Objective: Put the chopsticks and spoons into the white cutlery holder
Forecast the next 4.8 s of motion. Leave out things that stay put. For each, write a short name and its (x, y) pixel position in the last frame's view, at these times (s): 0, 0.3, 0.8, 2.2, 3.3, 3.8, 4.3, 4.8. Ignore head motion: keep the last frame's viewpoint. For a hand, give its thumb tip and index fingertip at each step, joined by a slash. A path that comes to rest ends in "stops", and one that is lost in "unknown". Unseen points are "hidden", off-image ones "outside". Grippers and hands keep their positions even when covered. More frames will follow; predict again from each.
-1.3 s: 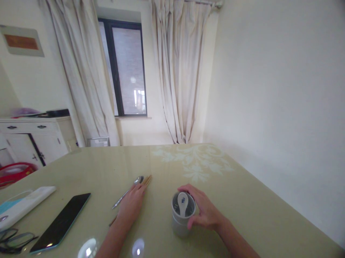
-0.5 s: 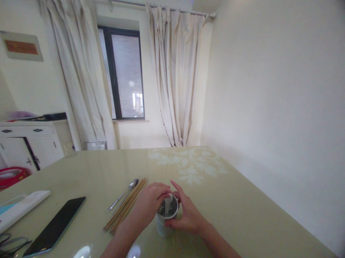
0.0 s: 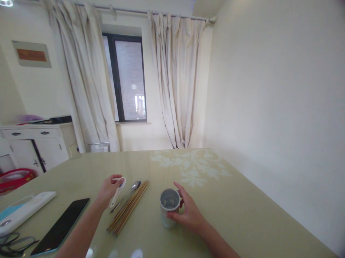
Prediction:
white cutlery holder: (170, 209) (170, 208) (169, 208) (146, 194) (146, 194) (147, 193) (171, 202) (179, 208)
white ceramic spoon: (118, 189) (120, 189) (120, 192) (120, 192) (120, 192) (120, 192) (120, 192) (126, 187)
large metal spoon: (127, 195) (127, 195) (127, 195) (127, 195) (127, 195) (127, 195) (127, 195) (135, 186)
left hand: (126, 176)/(123, 178) (124, 181)/(123, 184) (127, 182)/(127, 183) (162, 210)/(158, 224) (165, 210)/(168, 206) (151, 192)/(139, 178) (171, 215)/(165, 189) (139, 197)/(135, 187)
right hand: (168, 216)/(174, 184) (168, 216)/(170, 193) (167, 217)/(170, 193) (157, 210)/(163, 205) (164, 203)/(168, 194) (173, 191)/(177, 188) (170, 217)/(171, 184) (179, 220)/(176, 188)

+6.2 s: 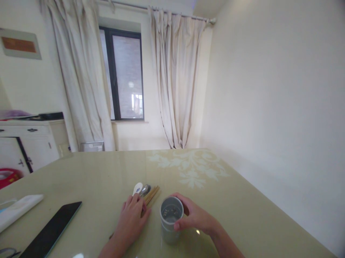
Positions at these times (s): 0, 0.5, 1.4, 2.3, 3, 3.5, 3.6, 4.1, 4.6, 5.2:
wooden chopstick: hidden (150, 187) (184, 190) (169, 192) (169, 192) (169, 192) (169, 192) (169, 192) (169, 192) hidden
wooden chopstick: hidden hidden hidden (168, 194) (180, 191) (171, 192) (171, 192) (171, 192) (171, 192) hidden
wooden chopstick: hidden hidden hidden hidden hidden (149, 198) (151, 196) (180, 183) (190, 182) (172, 191)
left hand: (146, 207)/(144, 211) (146, 192)/(148, 195) (143, 201)/(145, 202) (158, 207)/(164, 204) (143, 203)/(143, 204) (146, 201)/(146, 205) (149, 197)/(150, 202) (150, 195)/(154, 194) (141, 201)/(142, 203) (142, 203)/(141, 205)
right hand: (174, 232)/(168, 203) (176, 198)/(170, 188) (188, 186)/(182, 187) (167, 194)/(165, 199) (180, 183)/(177, 180) (174, 188)/(173, 193) (173, 187)/(172, 193) (190, 177)/(187, 179) (198, 176)/(199, 167) (176, 187)/(173, 187)

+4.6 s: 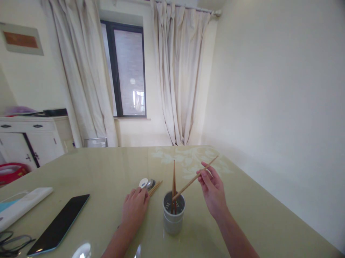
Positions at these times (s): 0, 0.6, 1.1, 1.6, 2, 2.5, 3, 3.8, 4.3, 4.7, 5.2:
wooden chopstick: (195, 178) (176, 187) hidden hidden hidden hidden hidden hidden hidden hidden hidden
wooden chopstick: hidden hidden (159, 197) (186, 176) (194, 179) (175, 187) hidden hidden hidden hidden hidden
wooden chopstick: hidden hidden hidden hidden hidden hidden (160, 196) (206, 178) (193, 183) (184, 186) (178, 187)
wooden chopstick: hidden hidden hidden hidden hidden hidden hidden (153, 191) (154, 193) (155, 194) (180, 185)
left hand: (146, 195)/(147, 197) (147, 198)/(146, 199) (158, 196)/(158, 199) (152, 190)/(155, 191) (145, 196)/(145, 197) (148, 199)/(148, 200) (157, 196)/(158, 200) (144, 196)/(145, 197) (147, 197)/(148, 198) (147, 198)/(149, 199) (162, 198)/(165, 200)
right hand: (203, 172)/(203, 164) (180, 182)/(177, 182) (172, 189)/(170, 194) (197, 170)/(195, 171) (204, 164)/(202, 162) (173, 173)/(173, 173) (176, 181)/(175, 187) (225, 166)/(221, 165) (198, 171)/(197, 161) (187, 176)/(182, 168) (175, 184)/(173, 193)

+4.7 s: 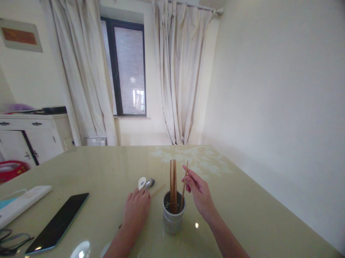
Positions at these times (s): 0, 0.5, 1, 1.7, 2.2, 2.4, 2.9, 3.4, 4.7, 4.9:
wooden chopstick: (155, 193) (180, 184) (210, 174) (185, 187) (180, 186) (183, 184) (174, 185) stops
left hand: (147, 197)/(148, 198) (162, 197)/(165, 199) (143, 193)/(146, 194) (138, 195)/(140, 196) (145, 193)/(146, 195) (149, 191)/(149, 195) (154, 189)/(154, 193) stops
right hand: (187, 175)/(182, 167) (175, 184)/(173, 193) (226, 166)/(222, 167) (188, 176)/(183, 169) (180, 181)/(177, 174) (183, 179)/(179, 171) (178, 182)/(174, 182) (175, 185)/(175, 185) stops

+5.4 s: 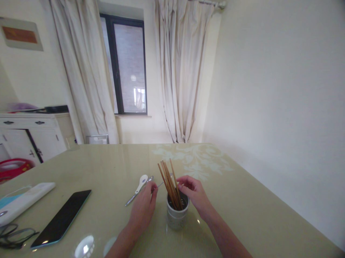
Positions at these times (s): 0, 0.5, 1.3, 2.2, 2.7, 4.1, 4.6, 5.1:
white ceramic spoon: (142, 183) (142, 183) (142, 183) (142, 183) (143, 181) (169, 198) stops
small metal spoon: (161, 183) (162, 178) (222, 176) (182, 185) (183, 186) (185, 179) stops
large metal spoon: (139, 192) (139, 192) (139, 192) (139, 192) (139, 192) (148, 185) (172, 187) (182, 186)
wooden chopstick: (176, 183) (182, 182) (183, 185) stops
left hand: (156, 187)/(157, 191) (156, 187)/(159, 188) (157, 183)/(165, 186) (157, 184)/(161, 185) (140, 188)/(137, 191) (141, 191)/(140, 194) (157, 199)/(163, 194) (166, 205)/(166, 187)
right hand: (177, 184)/(176, 182) (180, 181)/(181, 183) (231, 164)/(228, 168) (181, 178)/(182, 179) (189, 173)/(186, 178) (171, 190)/(172, 186) (180, 190)/(174, 186) (192, 177)/(187, 179)

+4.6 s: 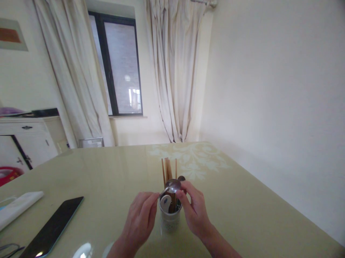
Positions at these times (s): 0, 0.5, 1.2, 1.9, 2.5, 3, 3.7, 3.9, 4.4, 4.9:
white cutlery holder: (170, 214) (171, 213) (171, 211) (187, 194) (208, 178) stops
white ceramic spoon: (166, 203) (166, 203) (166, 203) (183, 183) (204, 169) stops
small metal spoon: (181, 179) (180, 181) (180, 184) (194, 169) (215, 160) stops
large metal spoon: (168, 188) (178, 187) (172, 189) (187, 174) (208, 163) stops
wooden chopstick: (176, 172) (176, 172) (176, 181) (190, 166) (211, 155) stops
left hand: (154, 202)/(159, 196) (163, 207)/(163, 189) (170, 220)/(160, 190) (169, 218)/(165, 192) (164, 210)/(161, 190) (163, 205)/(160, 208) (156, 189)/(145, 200) (158, 186)/(147, 197) (162, 198)/(154, 211) (160, 195)/(152, 209)
right hand: (177, 191)/(170, 188) (188, 177)/(184, 179) (183, 206)/(172, 187) (182, 198)/(182, 178) (202, 176)/(208, 163) (194, 177)/(196, 179) (175, 186)/(184, 204) (175, 187)/(183, 204) (224, 168)/(220, 169) (197, 170)/(211, 166)

